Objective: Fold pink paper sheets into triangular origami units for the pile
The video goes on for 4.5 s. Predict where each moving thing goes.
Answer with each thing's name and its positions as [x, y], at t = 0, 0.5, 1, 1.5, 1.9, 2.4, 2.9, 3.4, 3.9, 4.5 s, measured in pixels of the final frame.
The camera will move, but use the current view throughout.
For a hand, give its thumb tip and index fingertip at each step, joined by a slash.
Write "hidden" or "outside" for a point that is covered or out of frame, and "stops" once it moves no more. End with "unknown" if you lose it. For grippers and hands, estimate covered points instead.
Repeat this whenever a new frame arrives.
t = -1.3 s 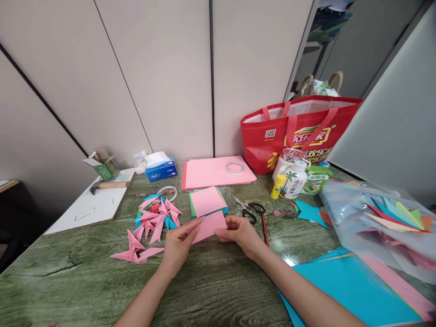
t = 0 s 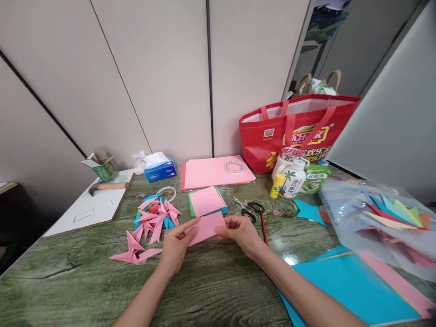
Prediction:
small pink paper square: [207, 227] [208, 232] [209, 232] [210, 232] [210, 235] [209, 232] [205, 229] [209, 232] [208, 230] [214, 220]
left hand: [198, 229]/[198, 219] [202, 232]/[204, 224] [204, 235]/[207, 225] [205, 235]/[209, 226] [206, 235]/[211, 227] [204, 233]/[206, 226] [199, 230]/[201, 221] [206, 240]/[207, 221] [205, 241]/[201, 212] [200, 225]/[201, 220]
right hand: [218, 233]/[218, 227] [217, 232]/[212, 232] [215, 233]/[213, 232] [214, 233]/[215, 233] [217, 238]/[215, 231] [220, 241]/[221, 229] [225, 233]/[227, 224] [218, 237]/[211, 227] [217, 237]/[211, 227] [220, 228]/[219, 218]

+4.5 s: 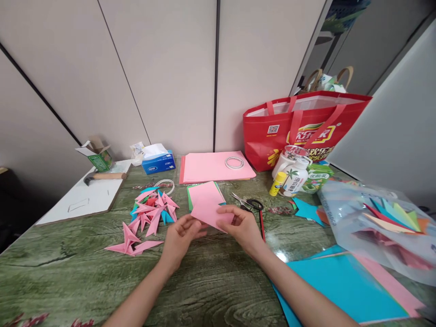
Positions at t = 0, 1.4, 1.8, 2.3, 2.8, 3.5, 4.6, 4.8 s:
small pink paper square: [213, 215] [204, 223] [204, 230] [202, 225] [207, 221] [209, 219] [209, 227] [209, 228]
left hand: [198, 220]/[199, 215] [210, 232]/[212, 223] [205, 229]/[204, 231] [199, 226]/[202, 217] [196, 222]/[208, 216] [211, 244]/[207, 221] [205, 232]/[202, 217] [205, 232]/[202, 219]
right hand: [218, 223]/[217, 213] [208, 239]/[208, 219] [214, 225]/[210, 228] [219, 226]/[217, 220] [217, 221]/[219, 222] [216, 224]/[219, 216] [213, 228]/[211, 219] [213, 227]/[211, 220]

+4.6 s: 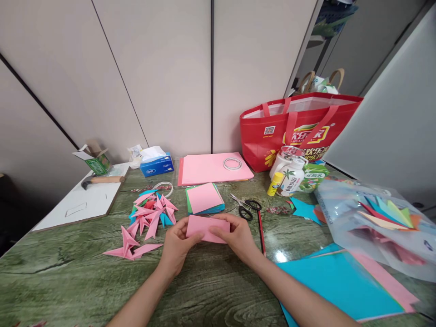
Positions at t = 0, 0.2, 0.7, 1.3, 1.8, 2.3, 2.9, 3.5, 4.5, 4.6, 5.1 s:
left hand: [204, 234]/[200, 219] [204, 234]/[200, 221] [204, 233]/[201, 222] [204, 232]/[200, 221] [199, 228]/[197, 216] [203, 235]/[207, 224] [203, 236]/[208, 225] [203, 234]/[205, 223] [200, 230]/[198, 218] [200, 230]/[198, 217] [202, 234]/[201, 220]
right hand: [211, 229]/[210, 221] [211, 229]/[210, 222] [211, 229]/[210, 223] [211, 228]/[211, 226] [211, 230]/[211, 227] [212, 229]/[212, 225] [212, 230]/[213, 225] [207, 239]/[208, 224] stops

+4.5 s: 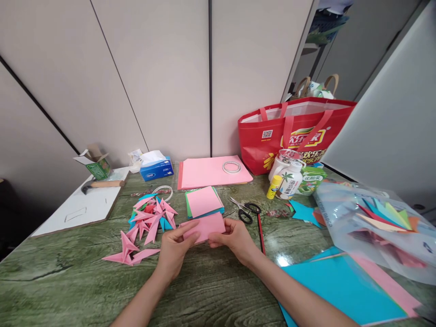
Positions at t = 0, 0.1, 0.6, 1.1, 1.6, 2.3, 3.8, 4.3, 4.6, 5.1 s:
left hand: [200, 234]/[198, 222] [200, 234]/[198, 221] [202, 238]/[201, 224] [196, 232]/[194, 217] [203, 243]/[204, 222] [195, 230]/[192, 218] [202, 230]/[206, 222] [192, 223]/[192, 209] [193, 228]/[195, 214] [207, 248]/[214, 237]
right hand: [210, 239]/[212, 230] [210, 238]/[212, 229] [209, 241]/[212, 226] [222, 222]/[226, 214] [210, 240]/[208, 234] [217, 236]/[214, 223] [207, 244]/[207, 224] [218, 227]/[222, 213] [221, 219]/[221, 219] [219, 223]/[213, 221]

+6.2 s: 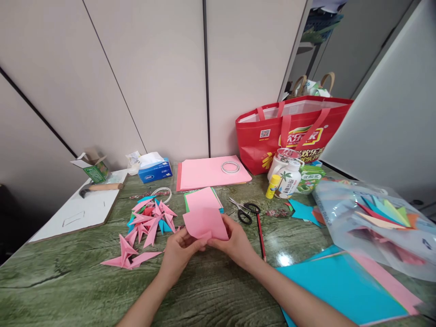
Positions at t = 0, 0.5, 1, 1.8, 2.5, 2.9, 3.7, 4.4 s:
left hand: [208, 240]/[206, 231] [206, 238]/[207, 233] [205, 237]/[208, 235] [205, 237]/[207, 236] [206, 239]/[207, 235] [203, 236]/[203, 236] [199, 234]/[199, 232] [208, 244]/[199, 222]
right hand: [208, 243]/[210, 218] [207, 242]/[210, 222] [207, 243]/[209, 226] [207, 244]/[208, 228] [209, 247]/[208, 228] [206, 248]/[208, 227] [209, 251]/[207, 228] [210, 245]/[209, 232]

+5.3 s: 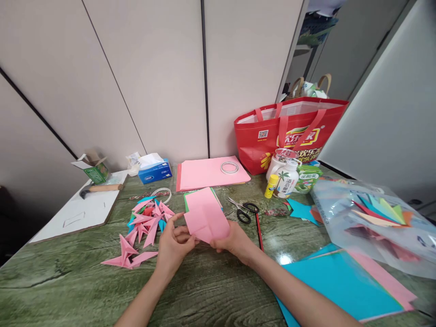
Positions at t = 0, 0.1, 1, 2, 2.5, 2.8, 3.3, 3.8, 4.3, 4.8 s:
small pink paper square: [207, 223] [208, 222] [190, 220] [205, 225] [206, 224] [206, 224] [206, 226] [206, 226] [205, 226] [203, 224]
left hand: [198, 235]/[184, 215] [192, 230]/[179, 214] [189, 228]/[188, 222] [205, 241]/[205, 226] [210, 243]/[205, 226] [211, 244]/[207, 228] [212, 245]/[211, 233] [212, 246]/[211, 233] [209, 245]/[208, 231] [207, 242]/[205, 229]
right hand: [210, 245]/[208, 234] [210, 243]/[209, 233] [211, 230]/[215, 225] [209, 235]/[215, 226] [210, 235]/[215, 227] [209, 235]/[214, 230] [208, 237]/[210, 229] [208, 237]/[210, 231] [211, 239]/[209, 231] [218, 226]/[218, 219]

